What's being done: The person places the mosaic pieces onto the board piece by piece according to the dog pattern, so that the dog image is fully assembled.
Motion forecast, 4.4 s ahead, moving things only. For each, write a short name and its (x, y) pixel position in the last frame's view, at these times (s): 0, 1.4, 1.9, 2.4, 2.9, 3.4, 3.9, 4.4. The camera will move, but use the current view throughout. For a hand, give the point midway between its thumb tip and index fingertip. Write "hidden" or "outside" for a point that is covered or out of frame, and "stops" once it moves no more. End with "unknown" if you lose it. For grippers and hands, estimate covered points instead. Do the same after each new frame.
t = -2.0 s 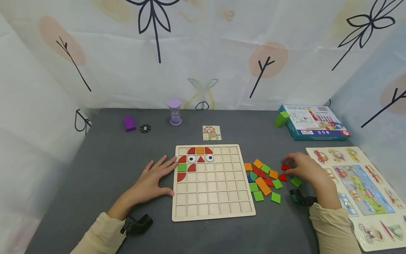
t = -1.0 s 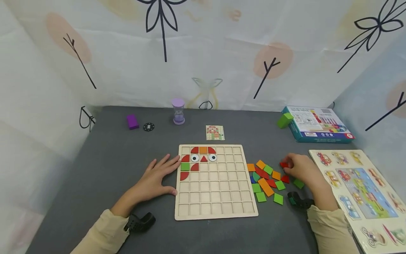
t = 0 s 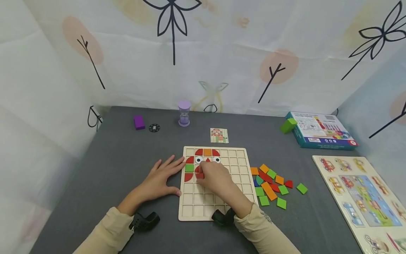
red quarter-circle tile: (262, 174) (262, 174) (261, 170) (264, 164) (262, 164) (245, 162) (219, 167) (217, 169)
right hand: (196, 178) (259, 176) (257, 173) (260, 168) (258, 167) (238, 165) (213, 170) (219, 168)

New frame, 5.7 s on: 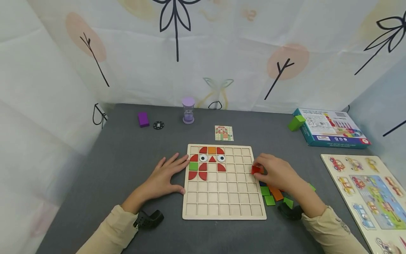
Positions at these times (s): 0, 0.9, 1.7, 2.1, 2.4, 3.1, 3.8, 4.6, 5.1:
red quarter-circle tile: (256, 170) (223, 175) stops
orange square tile: (277, 163) (277, 163) (277, 162) (277, 162) (275, 161) (216, 176) (213, 176) stops
light green square tile: (282, 171) (282, 171) (282, 171) (282, 171) (282, 171) (282, 171) (282, 171) (283, 171) (274, 169)
right hand: (250, 174) (219, 177) (260, 162) (273, 165) (269, 163) (212, 177) (207, 178) (279, 170) (269, 171)

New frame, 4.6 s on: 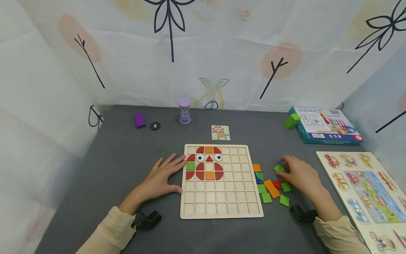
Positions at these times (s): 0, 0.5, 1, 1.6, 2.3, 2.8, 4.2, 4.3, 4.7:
light green square tile: (279, 169) (270, 167) (219, 184) (210, 185) stops
light green square tile: (262, 188) (262, 188) (262, 188) (262, 188) (262, 188) (261, 188) (211, 196) stops
right hand: (275, 168) (265, 169) (215, 186) (206, 189) (251, 187) (258, 192) (207, 199) stops

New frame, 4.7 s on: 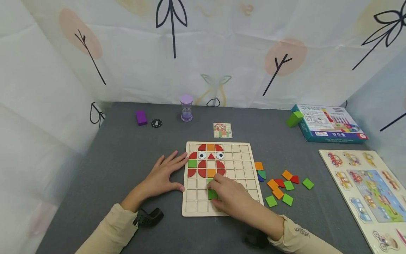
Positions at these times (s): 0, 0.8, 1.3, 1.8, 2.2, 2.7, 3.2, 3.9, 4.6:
light green square tile: (271, 201) (271, 201) (253, 194) (215, 206) stops
right hand: (207, 197) (265, 205) (246, 197) (210, 209) (206, 210) (205, 210) (208, 210) (253, 165) (247, 167)

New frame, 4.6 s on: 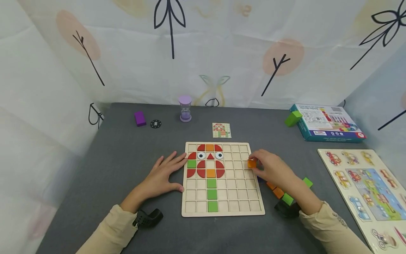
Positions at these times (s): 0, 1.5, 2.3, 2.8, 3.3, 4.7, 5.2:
orange square tile: (252, 164) (222, 183) stops
orange square tile: (271, 185) (272, 183) (255, 181) (222, 194) stops
orange square tile: (278, 193) (278, 193) (278, 193) (278, 193) (278, 193) (268, 186) (233, 183)
right hand: (247, 167) (264, 183) (248, 183) (216, 196) (218, 196) (263, 190) (229, 186)

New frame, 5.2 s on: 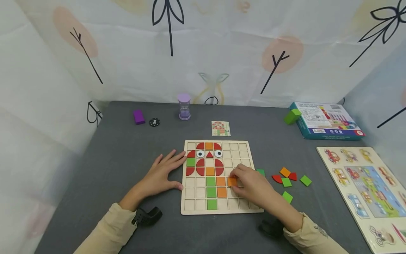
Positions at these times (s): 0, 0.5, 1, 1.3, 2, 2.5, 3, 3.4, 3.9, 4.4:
orange square tile: (285, 172) (285, 172) (285, 172) (285, 171) (236, 191) (233, 192) stops
right hand: (228, 184) (232, 179) (279, 171) (280, 174) (230, 193) (227, 194) (254, 177) (258, 174) (260, 169) (258, 170)

